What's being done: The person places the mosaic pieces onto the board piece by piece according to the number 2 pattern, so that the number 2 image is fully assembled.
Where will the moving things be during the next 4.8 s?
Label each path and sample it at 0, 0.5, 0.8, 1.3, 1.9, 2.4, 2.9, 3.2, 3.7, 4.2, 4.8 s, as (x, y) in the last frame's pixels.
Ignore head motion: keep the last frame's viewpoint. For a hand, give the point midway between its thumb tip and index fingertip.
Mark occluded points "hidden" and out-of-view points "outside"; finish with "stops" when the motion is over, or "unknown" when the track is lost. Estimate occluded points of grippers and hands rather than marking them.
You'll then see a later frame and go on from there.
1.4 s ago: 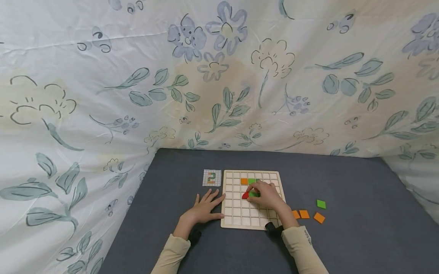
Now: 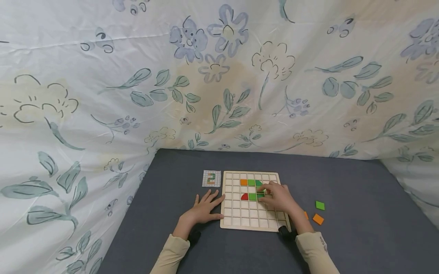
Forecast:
right hand: (260, 197) (268, 200) (275, 201) (282, 202) (291, 203) (299, 203) (307, 206) (312, 206) (318, 208) (324, 208) (325, 210)

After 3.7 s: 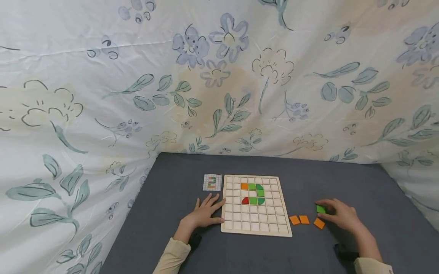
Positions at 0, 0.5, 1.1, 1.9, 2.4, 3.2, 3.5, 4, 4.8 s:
green square tile: (321, 209) (321, 209) (320, 210) (311, 206) (300, 200) (285, 198) (281, 198) (271, 199) (260, 199)
right hand: (319, 211) (325, 212) (325, 214) (316, 209) (304, 203) (289, 200) (285, 200) (275, 201) (262, 202)

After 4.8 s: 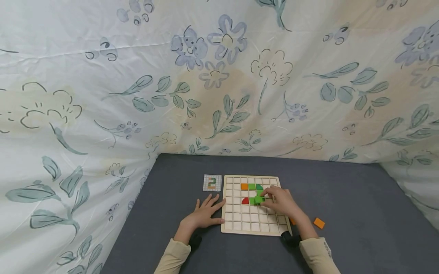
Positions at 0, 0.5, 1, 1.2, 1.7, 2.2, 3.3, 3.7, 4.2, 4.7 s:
green square tile: (259, 199) (253, 202) (248, 205) (247, 205) (245, 208) stops
right hand: (262, 202) (256, 204) (251, 207) (250, 208) (248, 211) (248, 211) (253, 208) (257, 208) (264, 207) (273, 210)

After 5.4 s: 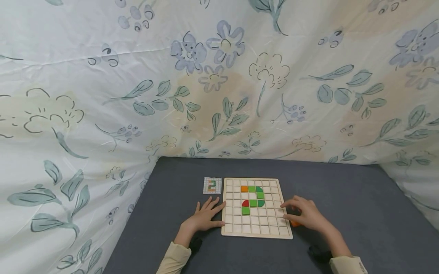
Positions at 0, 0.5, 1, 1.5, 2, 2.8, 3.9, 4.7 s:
orange square tile: (295, 224) (295, 224) (295, 224) (295, 224) (295, 221) (289, 214) (274, 212) (264, 212)
right hand: (284, 214) (291, 219) (295, 223) (298, 223) (299, 223) (293, 218) (278, 214) (268, 214)

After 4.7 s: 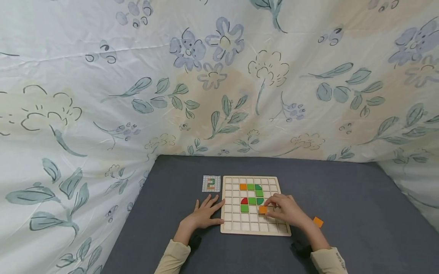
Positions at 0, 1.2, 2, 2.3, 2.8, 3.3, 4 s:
orange square tile: (263, 209) (248, 214) (245, 216) stops
right hand: (267, 212) (251, 216) (248, 220) (248, 220) (250, 219) (255, 219) (264, 217)

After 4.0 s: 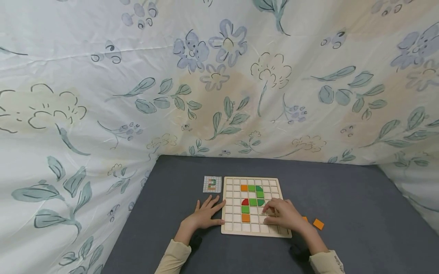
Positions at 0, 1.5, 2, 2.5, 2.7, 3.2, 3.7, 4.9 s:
orange square tile: (305, 218) (305, 218) (305, 218) (305, 218) (305, 218) (304, 220) (302, 219) (284, 214)
right hand: (265, 219) (289, 219) (295, 219) (302, 221) (304, 222) (306, 223) (304, 221) (287, 218)

